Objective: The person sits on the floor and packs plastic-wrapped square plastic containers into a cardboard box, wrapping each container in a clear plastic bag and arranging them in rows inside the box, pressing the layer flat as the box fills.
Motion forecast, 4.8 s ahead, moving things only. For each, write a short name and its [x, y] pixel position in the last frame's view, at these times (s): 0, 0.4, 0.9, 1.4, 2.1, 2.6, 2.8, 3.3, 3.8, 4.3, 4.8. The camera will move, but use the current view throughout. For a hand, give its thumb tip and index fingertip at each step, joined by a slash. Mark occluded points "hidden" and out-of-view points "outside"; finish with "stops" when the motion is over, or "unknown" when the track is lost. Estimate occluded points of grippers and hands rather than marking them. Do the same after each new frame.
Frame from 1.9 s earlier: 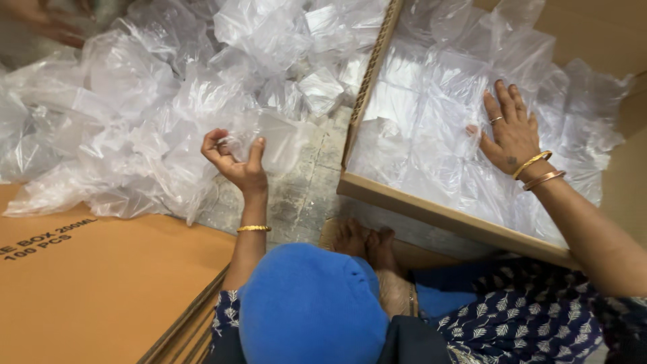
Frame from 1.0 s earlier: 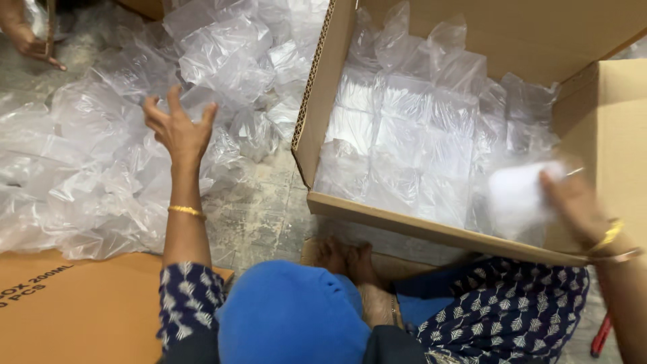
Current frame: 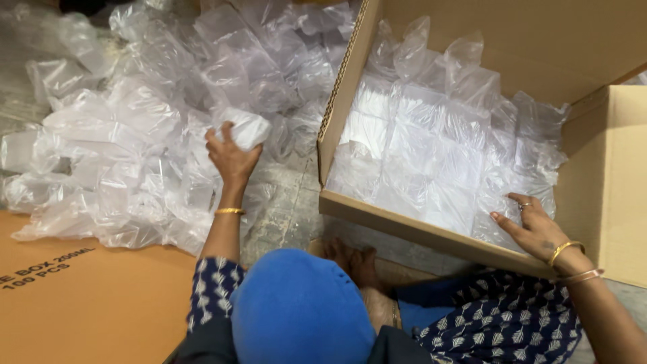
square plastic container in clear bag: [243, 129] [449, 205] [583, 187] [495, 187] [502, 188] stops
square plastic container in clear bag: hidden hidden hidden hidden [240, 190] [247, 190] [246, 186] [214, 140] [289, 120] [472, 123] [479, 156]
square plastic container in clear bag: hidden hidden hidden hidden hidden hidden hidden [203, 167] [225, 221] [376, 129] [428, 158]
left hand: [261, 141]/[227, 116] [407, 246]/[403, 173] [224, 112]/[181, 92] [233, 150]/[206, 125] [270, 196]/[249, 159] [297, 201]/[269, 172] [300, 204]/[266, 172] [222, 172]/[166, 147] [168, 185]/[52, 88] [336, 152]/[339, 85] [363, 158]/[351, 119]
right hand: [495, 216]/[511, 200] [489, 249]/[536, 178] [622, 164]/[628, 160] [475, 184]/[498, 164] [448, 192]/[457, 167] [450, 193]/[458, 168] [450, 193]/[457, 168] [448, 184]/[466, 150] [364, 288]/[379, 164] [484, 160]/[475, 137] [487, 141]/[509, 134]

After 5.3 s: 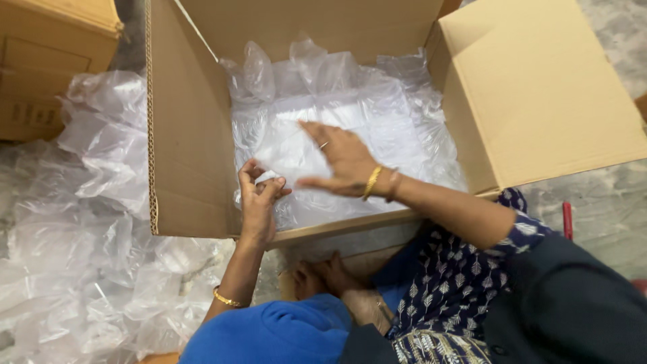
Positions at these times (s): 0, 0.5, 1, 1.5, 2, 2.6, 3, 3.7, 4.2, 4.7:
square plastic container in clear bag: [295, 152] [373, 27] [381, 54] [385, 53] [384, 97] stops
square plastic container in clear bag: hidden hidden hidden hidden hidden [186, 245] [200, 242] [384, 118] [460, 152] [459, 154]
left hand: [279, 181]/[256, 159] [284, 183]/[266, 161] [288, 183]/[275, 164] [290, 183]/[280, 166] [275, 203]/[261, 202] [222, 232]/[180, 226] [231, 234]/[200, 214] [204, 232]/[129, 259] [189, 269]/[136, 279] [191, 275]/[133, 288]
right hand: [309, 175]/[306, 120] [369, 63]/[372, 4] [365, 68]/[390, 16] [389, 22]/[411, 0] [350, 125]/[350, 87] [349, 152]/[346, 112] [347, 149]/[344, 114] [404, 136]/[410, 105] [443, 130]/[458, 116] [424, 148]/[437, 134]

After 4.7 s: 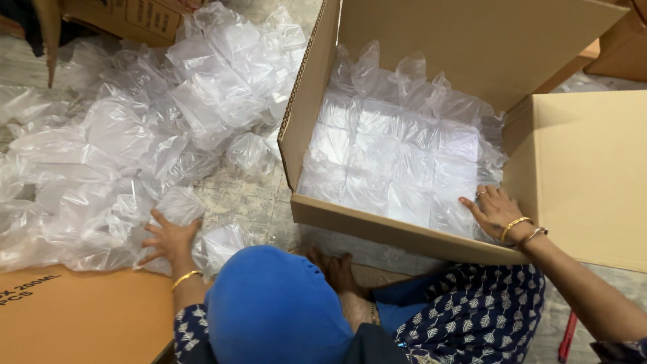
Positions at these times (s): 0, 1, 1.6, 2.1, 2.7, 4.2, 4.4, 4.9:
square plastic container in clear bag: [177, 212] [193, 175] [402, 164] [410, 180] [485, 147] [496, 155] [495, 154] [505, 154]
square plastic container in clear bag: [222, 245] [222, 245] [222, 245] hidden hidden hidden hidden [255, 247]
left hand: [204, 220]/[150, 206] [181, 183]/[138, 151] [387, 176]/[392, 121] [360, 194]/[374, 146] [358, 186]/[352, 136] [343, 184]/[346, 165] [286, 207]/[274, 201] [252, 237]/[224, 220]
right hand: [464, 203]/[478, 197] [445, 194]/[458, 170] [403, 205]/[419, 152] [435, 191]/[462, 135] [482, 173]/[479, 139] [456, 149]/[480, 132] [452, 159]/[478, 137] [430, 187]/[449, 157]

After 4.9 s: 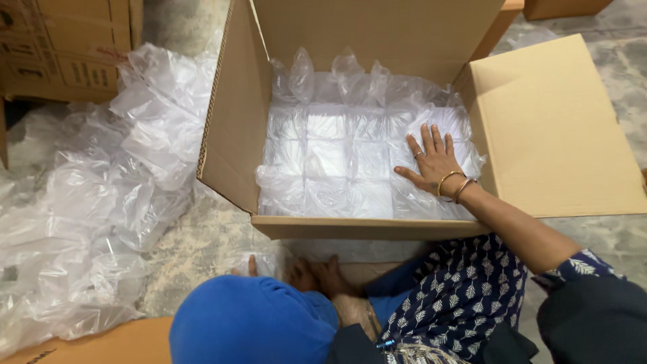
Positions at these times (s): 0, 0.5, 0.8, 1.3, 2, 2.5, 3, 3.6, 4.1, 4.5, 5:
square plastic container in clear bag: [248, 269] [111, 208] [306, 172] [457, 78] [452, 86] [447, 93] [446, 91] [450, 86] [451, 85] [451, 94] [450, 91]
left hand: [241, 260]/[209, 251] [167, 229]/[102, 211] [296, 229]/[278, 149] [281, 224]/[276, 185] [268, 228]/[264, 195] [276, 221]/[276, 190] [277, 215]/[277, 186] [279, 215]/[278, 187] [275, 218]/[275, 189] [268, 209]/[267, 187] [79, 213]/[20, 224]
right hand: [398, 171]/[411, 137] [362, 197]/[372, 135] [305, 232]/[335, 135] [441, 112]/[430, 69] [418, 102]/[454, 64] [446, 66]/[454, 64] [435, 66]/[450, 67] [448, 56]/[450, 68] [432, 91]/[449, 66] [424, 108]/[443, 77] [421, 112]/[442, 81]

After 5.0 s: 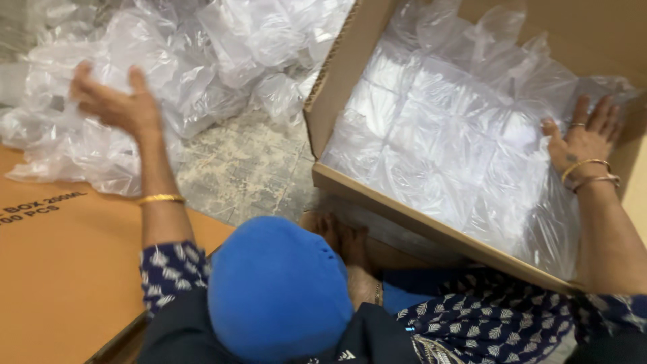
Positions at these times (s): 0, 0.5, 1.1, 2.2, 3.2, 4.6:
square plastic container in clear bag: hidden [165, 155] [242, 163] [350, 155] [351, 149] [357, 147]
left hand: [135, 74]/[77, 61] [181, 146]/[115, 127] [265, 164]/[196, 130] [308, 164]/[259, 81] [295, 102]/[278, 62] [286, 42]/outside
right hand: [541, 120]/[588, 91] [542, 121]/[586, 96] [504, 138]/[542, 106] [354, 190]/[364, 117] [348, 149]/[356, 112] [420, 156]/[453, 103]

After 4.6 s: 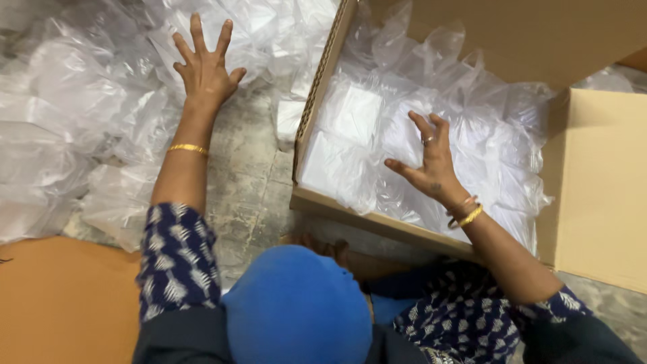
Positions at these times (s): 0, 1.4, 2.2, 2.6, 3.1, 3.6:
square plastic container in clear bag: [207, 51] [474, 186] [397, 138] [390, 122] [393, 142] [394, 143]
left hand: [241, 67]/[226, 18] [423, 116]/[424, 107] [395, 160]/[398, 134] [367, 138]/[374, 108] [369, 144]/[386, 111] [153, 112]/[77, 81]
right hand: [388, 166]/[411, 115] [443, 193]/[489, 159] [402, 179]/[411, 171] [367, 180]/[400, 142] [350, 181]/[370, 130] [353, 188]/[373, 145]

